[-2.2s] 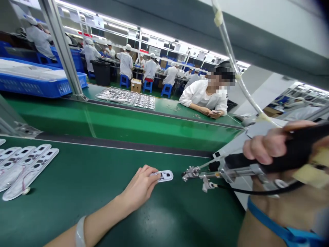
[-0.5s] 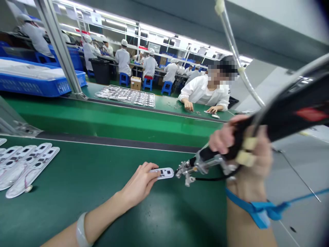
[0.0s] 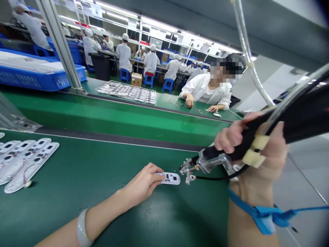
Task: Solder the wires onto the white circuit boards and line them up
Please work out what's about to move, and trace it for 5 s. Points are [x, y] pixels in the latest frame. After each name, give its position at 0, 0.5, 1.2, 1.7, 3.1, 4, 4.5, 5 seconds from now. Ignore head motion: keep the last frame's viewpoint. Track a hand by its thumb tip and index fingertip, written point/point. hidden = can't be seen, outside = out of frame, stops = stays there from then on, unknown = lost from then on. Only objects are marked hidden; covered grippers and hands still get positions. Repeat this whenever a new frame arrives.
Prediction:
black electric screwdriver with feed tube: [262, 134] [256, 127] [254, 127] hidden [255, 133] outside [288, 196] [288, 196]
white oblong circuit board: [166, 178] [168, 180] [171, 181] [167, 180] [160, 177] hidden [185, 173] [159, 167]
left hand: [161, 180]/[167, 181] [164, 181]/[170, 181] [166, 181]/[172, 182] [161, 178]/[167, 169] [161, 178]/[166, 168] unknown
right hand: [284, 115]/[247, 120] [262, 119]/[236, 123] [254, 122]/[233, 127] unknown

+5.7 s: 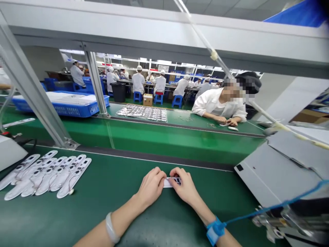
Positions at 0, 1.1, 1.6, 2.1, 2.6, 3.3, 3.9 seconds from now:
left hand: [162, 178]/[166, 181] [162, 182]/[167, 188] [161, 179]/[168, 178] [163, 180]/[164, 187] [162, 183]/[165, 184] [161, 182]/[164, 181] [161, 182]/[165, 184]
right hand: [171, 178]/[171, 177] [174, 183]/[172, 180] [175, 183]/[168, 180] [167, 181]/[167, 185] [170, 184]/[170, 188] stops

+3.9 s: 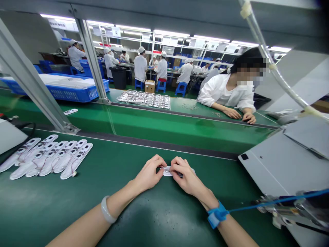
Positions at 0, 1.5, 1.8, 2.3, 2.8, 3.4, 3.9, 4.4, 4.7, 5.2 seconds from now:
white oblong circuit board: [168, 172] [167, 173] [168, 172] [169, 173] [170, 171] [172, 179] [175, 176] [173, 174] [175, 175] [176, 181]
left hand: [163, 168]/[167, 170] [165, 171]/[168, 173] [165, 171]/[167, 174] [165, 170]/[167, 171] [164, 170]/[167, 172] [165, 171]/[166, 171] [164, 171]/[173, 177] [165, 172]/[175, 177] [166, 170]/[173, 172] [158, 155]/[160, 153]
right hand: [173, 171]/[171, 176] [172, 171]/[170, 175] [172, 170]/[172, 173] [172, 172]/[172, 172] [173, 172]/[173, 172] [171, 171]/[172, 171] [178, 171]/[175, 170] [176, 171]/[173, 169] [182, 172]/[180, 165] [178, 192]/[182, 188]

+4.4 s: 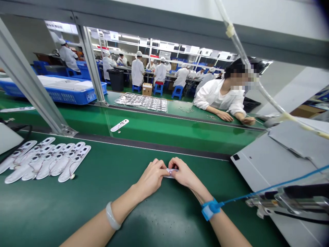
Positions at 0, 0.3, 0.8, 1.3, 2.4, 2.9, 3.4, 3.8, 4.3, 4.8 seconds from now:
black electric screwdriver with feed tube: [301, 197] [301, 197] [301, 197] [301, 197] [301, 197] [301, 197] outside outside [304, 136] [285, 138]
white oblong circuit board: [170, 174] [172, 175] [173, 180] [224, 130] stops
white oblong circuit board: [120, 126] [120, 126] [120, 126] [120, 126] [167, 133] [211, 183] [186, 177] [197, 184] [216, 179] [214, 178]
left hand: [162, 173]/[172, 178] [163, 171]/[170, 172] [155, 157]/[157, 155] [154, 155]/[155, 155] [154, 137]/[155, 131] [159, 171]/[164, 170] [168, 172]/[171, 168] [171, 177]/[177, 175] [177, 183]/[184, 182] [177, 183]/[183, 181]
right hand: [173, 172]/[170, 170] [179, 172]/[177, 166] [175, 192]/[179, 188] [170, 155]/[171, 150] [168, 161]/[165, 160] [188, 167]/[181, 162] unknown

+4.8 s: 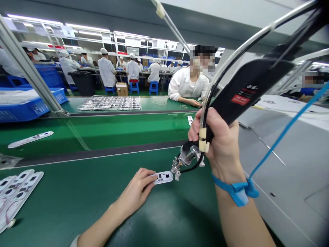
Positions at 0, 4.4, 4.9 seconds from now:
black electric screwdriver with feed tube: [221, 117] [213, 127] [217, 128]
left hand: [154, 181]/[161, 178] [156, 183]/[164, 182] [151, 170]/[154, 164]
right hand: [208, 108]/[200, 124] [197, 110]/[194, 121] unknown

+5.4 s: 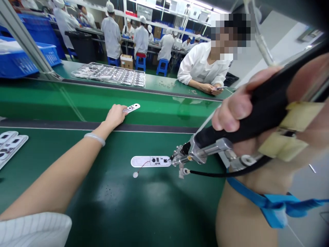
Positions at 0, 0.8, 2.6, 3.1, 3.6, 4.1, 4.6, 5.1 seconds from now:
black electric screwdriver with feed tube: [257, 113] [256, 102] hidden [293, 178] stops
white oblong circuit board: [151, 161] [151, 161] [150, 165] [145, 161] [140, 160] [141, 162] stops
white oblong circuit board: [130, 110] [23, 154] [9, 166] stops
left hand: [127, 113]/[128, 109] [45, 160]/[50, 145] [150, 163]/[150, 165] [147, 154]/[149, 157] [145, 151]/[149, 154] [145, 154]/[150, 157] [145, 156]/[151, 160] [142, 157]/[150, 162]

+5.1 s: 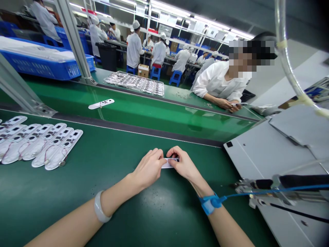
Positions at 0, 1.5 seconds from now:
right hand: [172, 161]/[168, 157] [167, 163]/[167, 167]

